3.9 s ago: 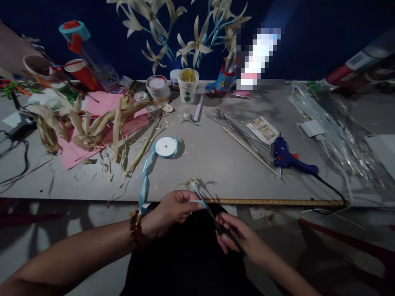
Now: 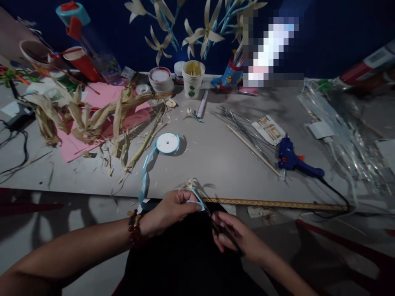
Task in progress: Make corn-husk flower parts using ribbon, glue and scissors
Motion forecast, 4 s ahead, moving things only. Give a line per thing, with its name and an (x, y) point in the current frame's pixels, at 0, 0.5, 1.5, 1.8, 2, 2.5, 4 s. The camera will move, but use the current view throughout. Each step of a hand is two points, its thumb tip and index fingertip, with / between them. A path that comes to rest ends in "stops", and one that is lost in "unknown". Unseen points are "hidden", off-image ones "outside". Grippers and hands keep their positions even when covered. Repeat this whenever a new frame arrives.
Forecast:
black-handled scissors: (215, 223) (214, 222) (239, 195) (227, 175) (224, 175) (224, 180) (224, 180)
corn-husk flower with blue stem: (193, 186) (193, 185) (187, 181) (187, 181) (187, 181) (203, 165) (217, 131)
length of light blue ribbon: (145, 181) (145, 181) (145, 179) (129, 174) (125, 172) (122, 180) (114, 155)
left hand: (202, 205)/(195, 210) (202, 206)/(195, 211) (191, 218)/(188, 226) (143, 142)/(143, 143) (121, 126)/(122, 124) (145, 138)/(146, 124) (205, 147)/(204, 152)
right hand: (215, 235)/(218, 229) (213, 232)/(219, 229) (229, 201)/(241, 203) (229, 181)/(236, 183) (226, 184)/(226, 181) (200, 171)/(203, 176) (211, 140)/(214, 141)

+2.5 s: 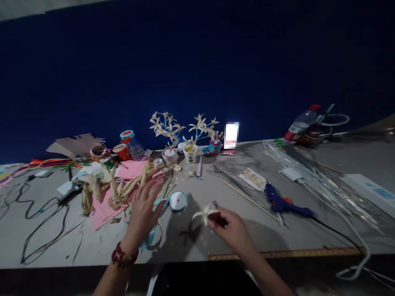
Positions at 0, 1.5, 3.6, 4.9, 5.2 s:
corn-husk flower with blue stem: (206, 215) (208, 191) (199, 173) stops
length of light blue ribbon: (150, 236) (153, 212) stops
left hand: (164, 199)/(165, 189) (204, 201)/(205, 204) unknown
right hand: (206, 221)/(209, 226) (205, 196)/(209, 196) (205, 188)/(205, 193) (224, 212)/(221, 215) (219, 204)/(215, 209)

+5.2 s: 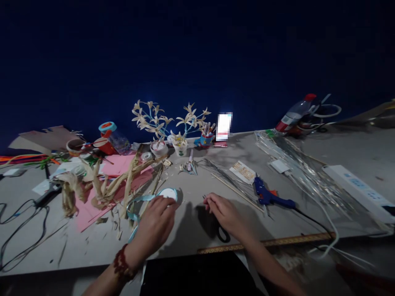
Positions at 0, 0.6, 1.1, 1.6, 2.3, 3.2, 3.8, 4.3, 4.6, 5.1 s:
white spool of blue ribbon: (169, 196) (169, 196) (169, 196) (170, 195) (182, 198) (178, 190) stops
length of light blue ribbon: (135, 215) (135, 215) (135, 215) (135, 215) (135, 215) (114, 228) (113, 237) stops
long narrow corn husk: hidden hidden hidden hidden hidden hidden hidden (183, 198) (191, 191) (211, 185)
left hand: (172, 213)/(181, 207) (197, 207)/(200, 209) (180, 196)/(180, 204) (169, 200)/(176, 193) (182, 206)/(179, 186) (164, 200)/(166, 197) (150, 191)/(152, 193) (162, 203)/(166, 204) (153, 198)/(157, 191) (183, 200)/(184, 184)
right hand: (208, 200)/(204, 205) (201, 204)/(207, 211) (204, 198)/(202, 192) (210, 196)/(209, 199) (192, 206)/(191, 194) (189, 192)/(188, 187) (196, 202)/(192, 200) (179, 198)/(175, 201) (207, 186)/(203, 188) (236, 177)/(231, 181)

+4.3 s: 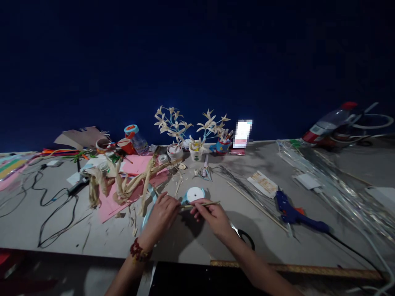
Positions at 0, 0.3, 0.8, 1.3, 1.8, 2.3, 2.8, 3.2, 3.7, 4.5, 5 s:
white spool of blue ribbon: (196, 195) (196, 195) (196, 195) (180, 200) stops
long narrow corn husk: (199, 205) (208, 198) (229, 195) (193, 180) (189, 191) stops
wide corn husk piece: hidden hidden hidden hidden (137, 189) (180, 199) (203, 208) (206, 211) (204, 210) (199, 208) (162, 196)
left hand: (178, 207)/(181, 208) (168, 201)/(173, 194) (198, 206)/(200, 190) (176, 208)/(180, 200) (144, 188)/(145, 190) (187, 209)/(190, 212) (208, 212)/(201, 197) (206, 211)/(208, 213) (204, 213)/(205, 215) (205, 219)/(209, 223) (165, 201)/(163, 204)
right hand: (196, 204)/(191, 206) (226, 195)/(220, 197) (258, 189)/(251, 193) (200, 197)/(193, 193) (204, 202)/(197, 199) (196, 220)/(191, 214) (211, 210)/(212, 215) (209, 214)/(212, 220) (211, 215)/(211, 221) (212, 215)/(212, 221) (262, 199)/(261, 205)

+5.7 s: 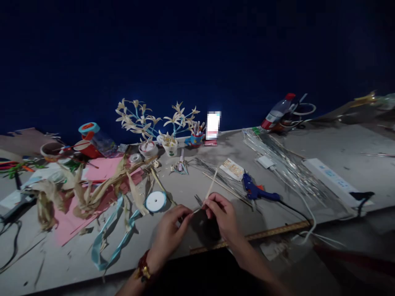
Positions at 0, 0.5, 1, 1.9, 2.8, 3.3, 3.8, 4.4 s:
thin corn husk strip: (209, 193) (186, 203) (185, 202) (190, 202) (191, 209) (189, 209) (194, 199) (188, 218)
thin wooden stick: (228, 190) (226, 189) (226, 186) (219, 215) (199, 222) (195, 224) (195, 226) (197, 228)
left hand: (191, 214)/(193, 220) (184, 207)/(185, 208) (184, 209)/(182, 211) (187, 209)/(187, 210) (186, 215)/(186, 224) (185, 221)/(184, 229) (184, 220)/(182, 229) (187, 225)/(186, 232)
right hand: (204, 199)/(204, 208) (229, 188)/(226, 191) (227, 186)/(225, 190) (208, 204)/(207, 210) (188, 212)/(193, 227) (186, 217)/(191, 233) (187, 222)/(191, 234) (192, 219)/(201, 242)

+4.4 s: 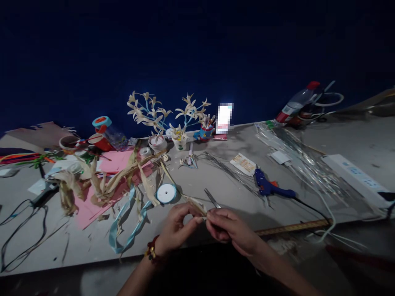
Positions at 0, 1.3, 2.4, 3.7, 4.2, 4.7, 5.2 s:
thin corn husk strip: (201, 210) (197, 199) (200, 194) (206, 198) (215, 194) (213, 205) (202, 207)
left hand: (200, 217)/(199, 223) (202, 219)/(201, 226) (199, 213)/(201, 218) (201, 225)/(205, 226) stops
right hand: (206, 211)/(214, 233) (203, 213)/(210, 238) (201, 214)/(209, 230) (207, 218)/(217, 243) (205, 222)/(215, 239) (209, 216)/(219, 242) (205, 216)/(213, 240)

